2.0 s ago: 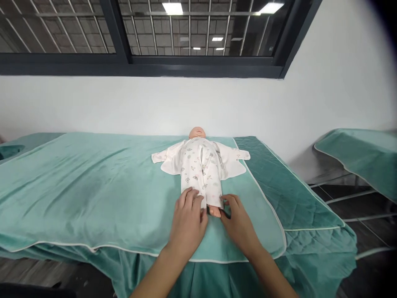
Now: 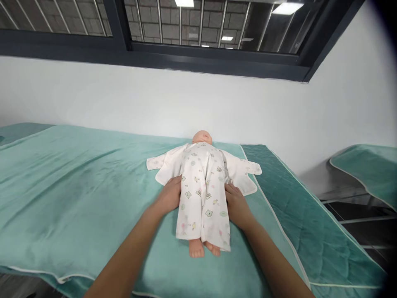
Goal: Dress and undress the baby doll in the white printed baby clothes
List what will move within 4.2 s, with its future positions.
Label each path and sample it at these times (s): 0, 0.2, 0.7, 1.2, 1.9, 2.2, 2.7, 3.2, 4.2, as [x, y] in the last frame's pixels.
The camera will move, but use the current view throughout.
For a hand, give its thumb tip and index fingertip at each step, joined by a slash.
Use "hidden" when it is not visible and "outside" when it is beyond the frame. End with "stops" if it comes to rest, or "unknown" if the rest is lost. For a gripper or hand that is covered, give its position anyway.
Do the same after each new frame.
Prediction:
white printed baby shirt: [232, 168] [233, 168] [234, 169] [233, 169] [232, 171] [231, 170] [213, 163] [210, 164] [202, 164]
left hand: [188, 191]/[195, 186] [187, 191]/[195, 184] [188, 191]/[193, 183] [178, 201]/[182, 204] [169, 187]/[170, 188] [166, 186]/[168, 187] [164, 187]/[167, 187] [164, 188]/[167, 188] [167, 163]/[166, 169]
right hand: [220, 198]/[215, 196] [219, 199]/[214, 192] [216, 202]/[214, 202] [219, 202]/[219, 205] [249, 186]/[249, 186] [248, 185]/[256, 188] [208, 192]/[209, 195] [225, 198]/[225, 201] [207, 145]/[211, 153]

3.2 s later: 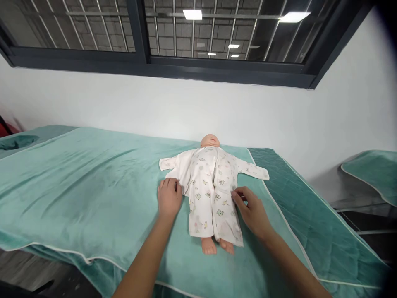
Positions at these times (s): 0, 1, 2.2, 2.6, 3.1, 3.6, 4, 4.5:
white printed baby shirt: [218, 164] [212, 158] [214, 169] [213, 170] [213, 171] [213, 171] stops
left hand: [177, 183]/[179, 184] [181, 161]/[179, 166] [212, 142]/[212, 145] [211, 143]/[212, 145] [212, 145]/[213, 145] [211, 146]/[214, 145] [212, 145]/[214, 149] [209, 149]/[210, 151]
right hand: [234, 193]/[234, 196] [216, 146]/[220, 153] [217, 144]/[214, 144] [215, 145]/[213, 145] [213, 149]/[213, 148] [214, 147]/[213, 146] [217, 143]/[216, 150] [224, 153]/[221, 153]

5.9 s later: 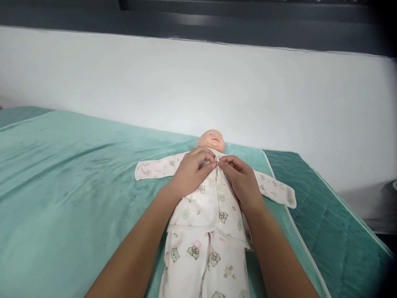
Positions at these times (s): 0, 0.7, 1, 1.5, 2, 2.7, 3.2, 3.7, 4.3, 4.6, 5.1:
left hand: [215, 163]/[215, 168] [215, 164]/[217, 169] [217, 167]/[216, 171] [211, 168]/[213, 168] [213, 164]/[214, 158] [213, 167]/[217, 163] [214, 165]/[220, 163] [212, 165]/[218, 164] [209, 167]/[222, 168] [208, 170]/[214, 171] [215, 187]/[210, 188]
right hand: [221, 162]/[219, 165] [215, 171]/[217, 166] [214, 172]/[217, 166] [218, 166]/[218, 165] [217, 167]/[216, 168] [220, 165]/[218, 167] [222, 161]/[219, 164] [226, 159]/[221, 168] [230, 159]/[224, 169] [224, 182]/[234, 193] [222, 195]/[227, 198]

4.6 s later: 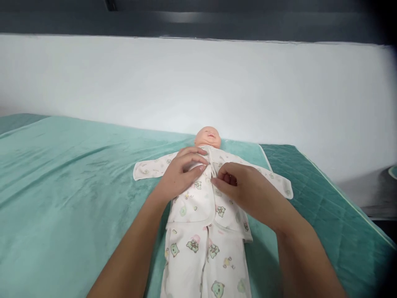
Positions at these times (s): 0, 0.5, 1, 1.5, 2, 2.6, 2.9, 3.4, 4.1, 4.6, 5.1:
left hand: [204, 166]/[210, 167] [211, 182]/[206, 183] [213, 182]/[208, 184] [214, 179]/[206, 186] [216, 179]/[207, 187] [213, 182]/[208, 188] [213, 181]/[209, 188] [212, 180]/[212, 177] [205, 165]/[212, 156] [211, 164]/[220, 157] [214, 159]/[212, 164]
right hand: [220, 177]/[230, 187] [218, 190]/[223, 192] [222, 179]/[230, 190] [217, 177]/[221, 191] [221, 173]/[220, 190] [223, 171]/[218, 181] [216, 180]/[216, 179] [219, 179]/[216, 179] [237, 163]/[234, 160] [220, 168]/[217, 157] [217, 168]/[216, 154]

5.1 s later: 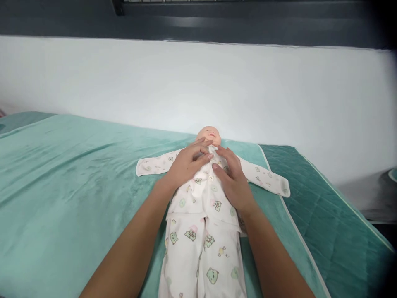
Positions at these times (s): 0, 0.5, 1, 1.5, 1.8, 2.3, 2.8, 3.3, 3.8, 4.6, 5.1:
left hand: [213, 156]/[211, 161] [211, 157]/[212, 147] [212, 157]/[216, 151] [209, 157]/[214, 155] [208, 159]/[213, 158] [209, 159]/[212, 149] [209, 159]/[216, 157] [209, 157]/[213, 151] [208, 157]/[212, 148] [207, 155]/[211, 149] [209, 177]/[213, 155]
right hand: [216, 165]/[215, 152] [220, 155]/[210, 147] [217, 157]/[208, 148] [221, 156]/[212, 150] [225, 155]/[217, 149] [222, 155]/[216, 149] [221, 155]/[213, 149] [220, 155]/[212, 149] [223, 155]/[213, 154] [224, 156]/[213, 160] [222, 165]/[217, 171]

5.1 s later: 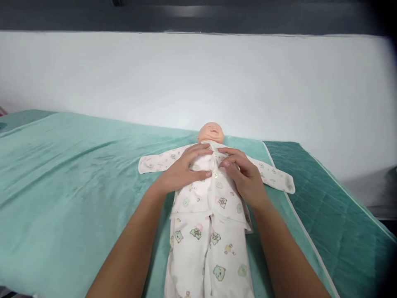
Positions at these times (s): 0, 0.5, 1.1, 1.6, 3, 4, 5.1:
left hand: [213, 174]/[217, 152] [214, 191]/[219, 150] [210, 167]/[216, 168] [211, 168]/[217, 169] [167, 160]/[173, 149] [140, 168]/[145, 161] [141, 169]/[141, 153]
right hand: [226, 162]/[222, 168] [217, 168]/[220, 172] [223, 163]/[220, 165] [224, 162]/[222, 163] [243, 162]/[233, 155] [281, 187]/[281, 177] [290, 188]/[293, 177]

